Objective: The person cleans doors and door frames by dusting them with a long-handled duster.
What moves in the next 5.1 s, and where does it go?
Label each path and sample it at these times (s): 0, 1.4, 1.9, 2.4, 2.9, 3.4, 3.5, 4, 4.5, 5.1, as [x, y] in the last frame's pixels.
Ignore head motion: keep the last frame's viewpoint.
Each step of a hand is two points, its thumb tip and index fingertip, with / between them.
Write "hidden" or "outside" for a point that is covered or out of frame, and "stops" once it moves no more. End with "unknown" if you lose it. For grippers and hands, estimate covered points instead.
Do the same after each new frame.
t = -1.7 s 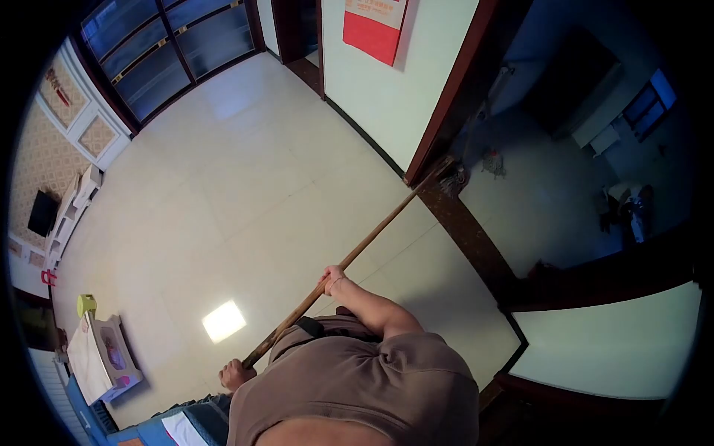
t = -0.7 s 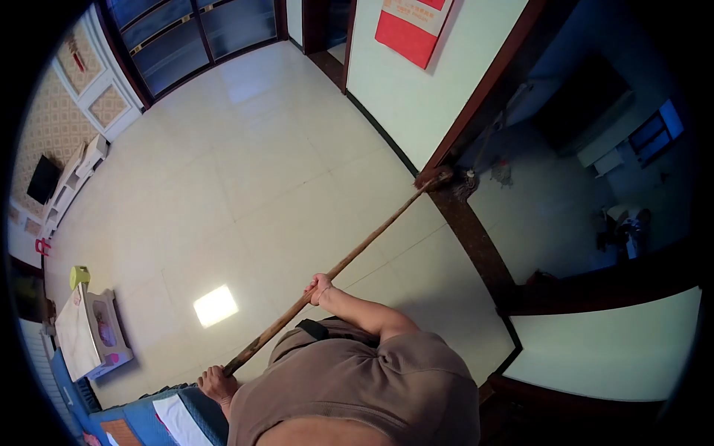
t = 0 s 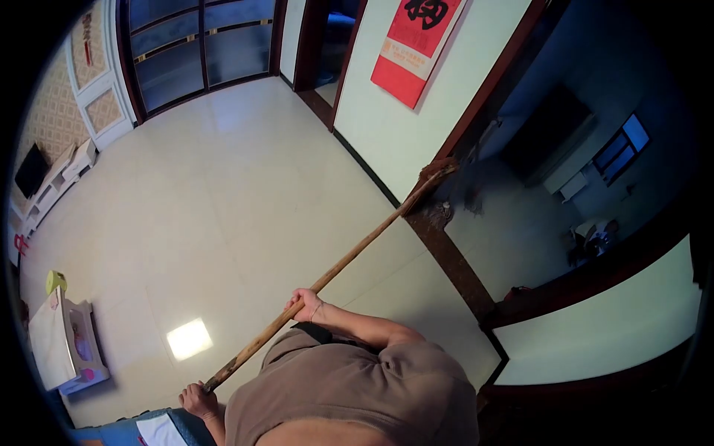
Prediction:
long wooden-handled duster: [328, 278] [389, 203] [422, 152] [418, 116] [396, 126] [346, 114] [341, 106] [304, 94] [265, 73] [266, 58]
left hand: [198, 383]/[201, 391] [270, 326]/[267, 330] [310, 288]/[305, 288] [291, 272]/[281, 273] [263, 270]/[257, 269] [225, 234]/[224, 233] [220, 220]/[219, 219] [189, 194]/[188, 195] [168, 178]/[168, 178] [160, 182]/[157, 184]
right hand: [292, 293]/[298, 297] [321, 264]/[325, 270] [371, 201]/[374, 203] [366, 143]/[373, 143] [339, 147]/[344, 148] [349, 89]/[346, 90] [342, 81]/[340, 84] [276, 72]/[279, 77] [226, 62]/[228, 63] [235, 39]/[233, 40]

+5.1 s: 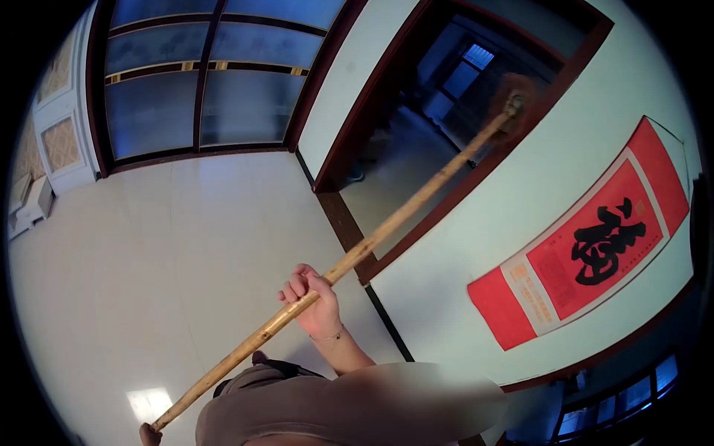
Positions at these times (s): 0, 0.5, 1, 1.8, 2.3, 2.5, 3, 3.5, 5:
long wooden-handled duster: [344, 265] [307, 218] [322, 176] [392, 153] [405, 165] [405, 165] [404, 166] [384, 144] [314, 162]
dark red wooden door with metal handle: hidden [495, 169] [495, 169] [495, 169] [495, 169] [453, 118] [448, 115] [422, 93] [401, 102]
left hand: [158, 431]/[155, 434] [145, 398]/[141, 400] [146, 323]/[141, 324] [317, 177]/[315, 176] [344, 179]/[341, 178] [340, 174]/[336, 174] [331, 185]/[327, 185] [305, 178]/[304, 176] [147, 219]/[143, 216]
right hand: [312, 276]/[300, 272] [286, 224]/[289, 220] [315, 155]/[318, 154] [400, 150]/[401, 150] [412, 164]/[412, 166] [409, 167]/[409, 168] [405, 168]/[405, 169] [384, 139]/[384, 139] [288, 137]/[281, 139]

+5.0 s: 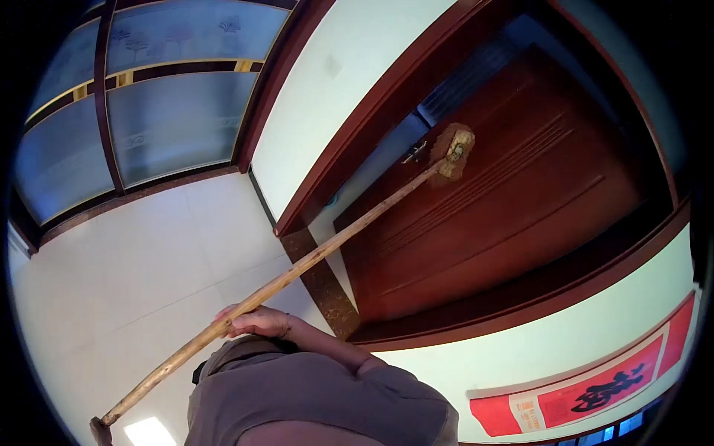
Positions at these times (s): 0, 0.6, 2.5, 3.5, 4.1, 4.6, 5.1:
long wooden-handled duster: [284, 280] [284, 267] hidden [235, 87] [259, 74] [272, 53] [279, 30]
left hand: [100, 415]/[94, 411] [109, 385]/[104, 381] unknown
right hand: [234, 323]/[220, 319] [196, 313]/[188, 307] unknown

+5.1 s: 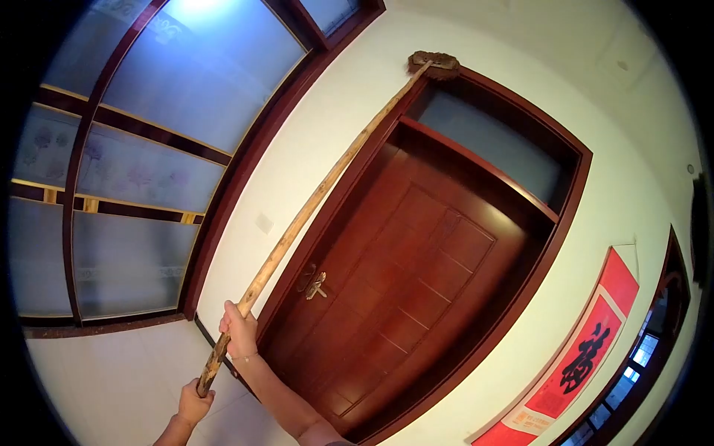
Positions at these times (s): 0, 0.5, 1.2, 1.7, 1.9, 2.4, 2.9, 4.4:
long wooden-handled duster: [307, 211] [341, 228] [403, 252] [418, 257] [413, 263] [400, 311] [364, 369] [365, 219]
left hand: [212, 394]/[205, 391] [227, 403]/[220, 400] [257, 401]/[250, 394] [253, 378]/[246, 372] [249, 375]/[243, 372] [186, 384]/[183, 383] [129, 395]/[128, 398] [252, 372]/[246, 373]
right hand: [227, 302]/[231, 313] [250, 322]/[253, 332] [306, 328]/[307, 331] [342, 291]/[342, 296] [380, 273]/[380, 277] [377, 295]/[381, 300] [298, 365]/[306, 367] [357, 214]/[366, 212]

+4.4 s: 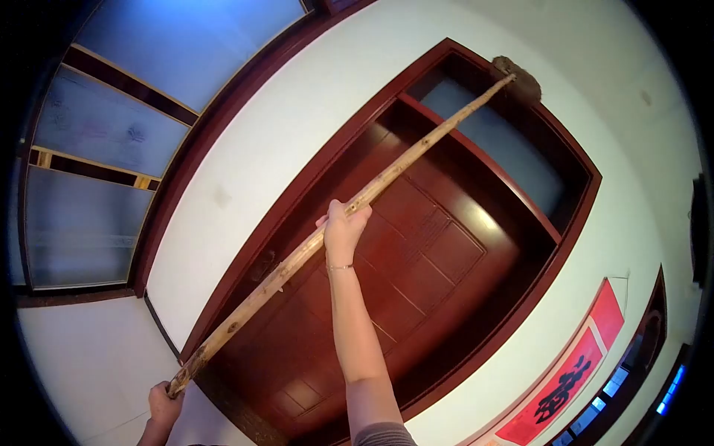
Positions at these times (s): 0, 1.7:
long wooden-handled duster: [346, 210] [282, 330]
right hand: [337, 201]/[350, 200] [188, 375]/[204, 369]

